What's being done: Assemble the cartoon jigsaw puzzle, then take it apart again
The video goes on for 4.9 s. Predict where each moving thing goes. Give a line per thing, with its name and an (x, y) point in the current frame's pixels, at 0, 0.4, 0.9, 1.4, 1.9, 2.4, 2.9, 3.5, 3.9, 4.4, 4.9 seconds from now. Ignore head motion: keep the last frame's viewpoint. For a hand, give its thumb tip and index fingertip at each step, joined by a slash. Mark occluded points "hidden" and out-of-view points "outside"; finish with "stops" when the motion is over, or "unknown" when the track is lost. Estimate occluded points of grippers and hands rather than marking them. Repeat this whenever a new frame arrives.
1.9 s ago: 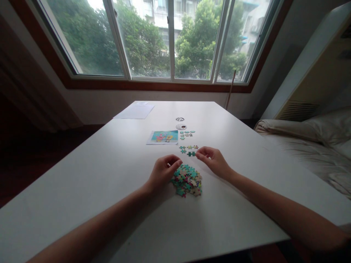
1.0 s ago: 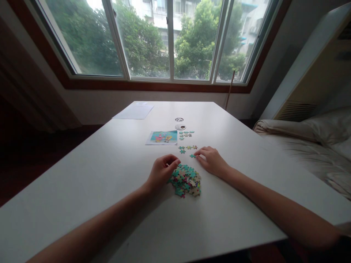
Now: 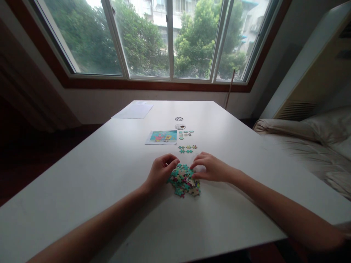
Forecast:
teal jigsaw piece: hidden (187, 168) (187, 164) (192, 153) (191, 146) (188, 136) stops
left hand: (179, 160)/(178, 165) (183, 166)/(183, 170) (183, 165)/(183, 168) (180, 161)/(180, 164) (177, 158)/(176, 161) (171, 153)/(170, 156) (173, 154)/(171, 157) (175, 154)/(174, 158) (176, 156)/(174, 160) (183, 173)/(183, 176) (181, 167)/(180, 171)
right hand: (193, 178)/(191, 172) (190, 170)/(193, 169) (191, 164)/(192, 167) (195, 154)/(197, 157) (195, 146)/(196, 148) (190, 136)/(190, 137) (187, 137)/(187, 137) (191, 141)/(190, 141) (191, 171)/(189, 167) (190, 166)/(190, 167) (190, 165)/(189, 167)

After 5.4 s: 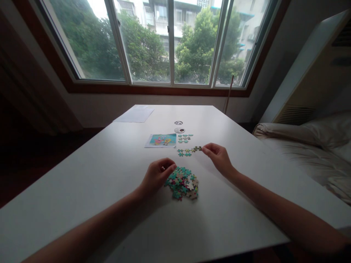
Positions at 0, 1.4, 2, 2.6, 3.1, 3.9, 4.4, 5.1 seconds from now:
green patterned jigsaw piece: hidden hidden hidden (186, 171) (183, 169) (194, 152) (193, 149) (193, 141)
left hand: (177, 166)/(176, 170) (175, 164)/(174, 168) (176, 164)/(174, 168) (185, 174)/(184, 179) (182, 169)/(181, 174) (174, 163)/(173, 167) stops
right hand: (202, 149)/(202, 153) (202, 153)/(199, 152) (199, 184)/(195, 178) (190, 173)/(192, 174) (187, 171)/(188, 168) (196, 157)/(196, 159) (196, 151)/(196, 154) (195, 141)/(195, 141)

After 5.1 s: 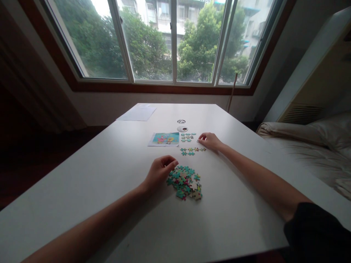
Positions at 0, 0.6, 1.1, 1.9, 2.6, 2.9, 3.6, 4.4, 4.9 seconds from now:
green jigsaw piece: hidden hidden hidden (194, 174) (192, 171) (195, 166) (214, 150) stops
left hand: (178, 162)/(177, 166) (178, 163)/(176, 166) (178, 162)/(176, 166) (189, 175)/(189, 178) (189, 172)/(187, 176) (187, 171)/(186, 174) (181, 165)/(180, 169) stops
right hand: (199, 140)/(200, 140) (197, 137)/(195, 136) (196, 145)/(193, 146) (196, 175)/(200, 173) (195, 171)/(195, 172) (199, 165)/(199, 168) (216, 149)/(217, 152) (214, 151)/(213, 150) (201, 182)/(198, 179)

